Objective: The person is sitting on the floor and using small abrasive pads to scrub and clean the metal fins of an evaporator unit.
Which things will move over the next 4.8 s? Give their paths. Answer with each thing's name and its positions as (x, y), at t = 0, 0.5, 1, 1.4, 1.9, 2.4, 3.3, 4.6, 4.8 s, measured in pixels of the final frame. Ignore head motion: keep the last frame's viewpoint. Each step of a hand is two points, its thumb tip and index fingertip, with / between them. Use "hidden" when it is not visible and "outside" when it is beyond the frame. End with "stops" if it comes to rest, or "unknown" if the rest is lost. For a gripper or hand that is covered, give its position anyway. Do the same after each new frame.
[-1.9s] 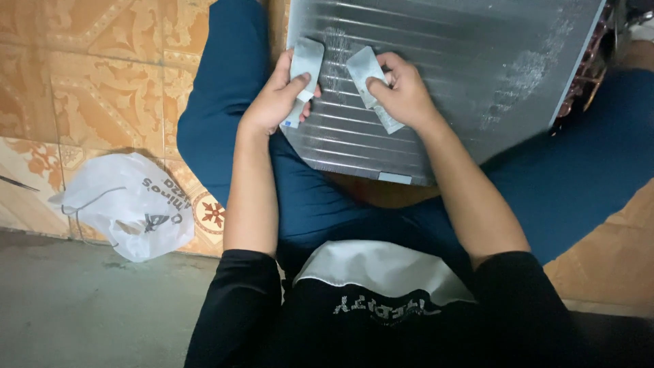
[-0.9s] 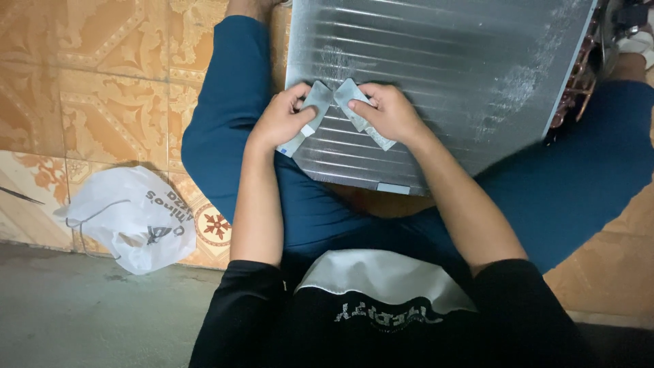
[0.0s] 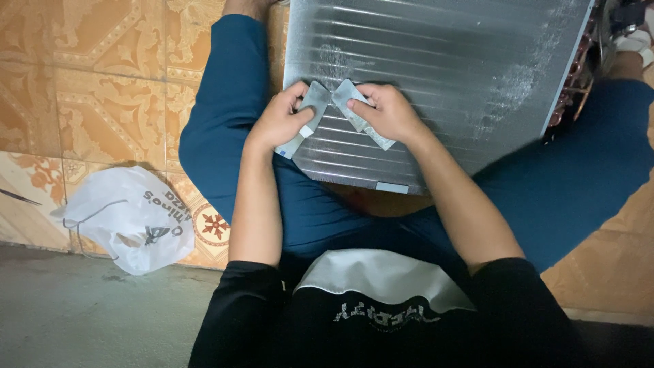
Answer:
gray abrasive pad with blue mark: (304, 120) (305, 122) (304, 121) (305, 121) (306, 119) (307, 118) (309, 111) (300, 103) (309, 109)
worn gray abrasive pad: (362, 114) (362, 115) (360, 115) (359, 116) (357, 115) (358, 114) (357, 110) (372, 94) (364, 109)
left hand: (311, 111)/(311, 107) (313, 113)/(309, 109) (312, 113)/(309, 109) (313, 112)/(312, 109) (311, 107)/(309, 104) (315, 108)/(311, 106) (312, 102)/(315, 97) (301, 93)/(304, 80) (313, 100)/(316, 95)
right hand: (351, 107)/(346, 102) (351, 107)/(346, 106) (350, 106)/(343, 102) (347, 106)/(340, 101) (347, 104)/(341, 97) (350, 103)/(343, 97) (349, 99)/(346, 89) (367, 79)/(363, 65) (355, 99)/(349, 87)

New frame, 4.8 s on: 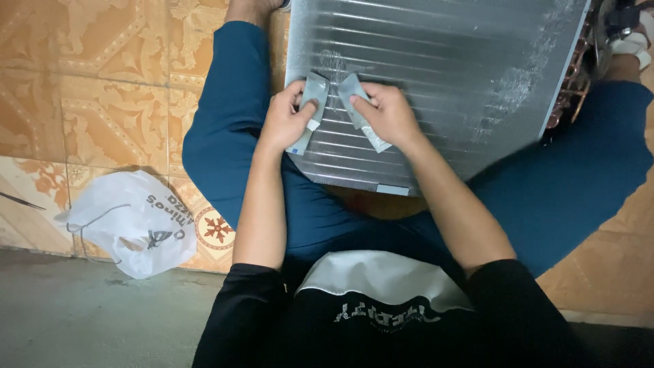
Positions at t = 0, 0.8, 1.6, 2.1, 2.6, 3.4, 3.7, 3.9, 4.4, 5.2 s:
worn gray abrasive pad: (364, 112) (365, 104) (371, 98) (370, 105) stops
right hand: (355, 103)/(349, 91) (359, 96)/(360, 84) (365, 88)/(376, 72) (396, 70)/(421, 37) (393, 70)/(419, 34) (378, 74)/(416, 35) stops

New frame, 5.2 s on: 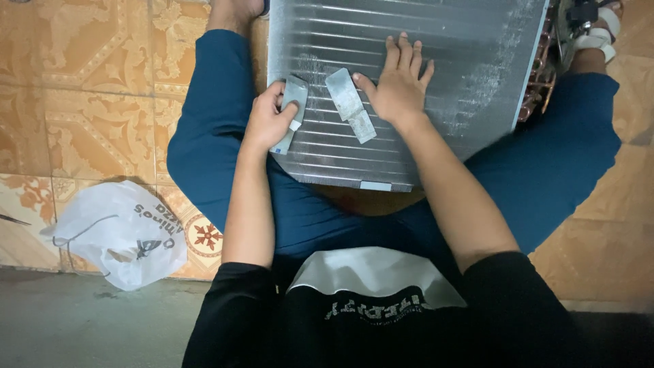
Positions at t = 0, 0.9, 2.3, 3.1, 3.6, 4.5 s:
right hand: (357, 75)/(394, 39) (366, 68)/(394, 40) (376, 77)/(395, 41) (372, 77)/(393, 41) (375, 74)/(393, 39) (376, 63)/(394, 41)

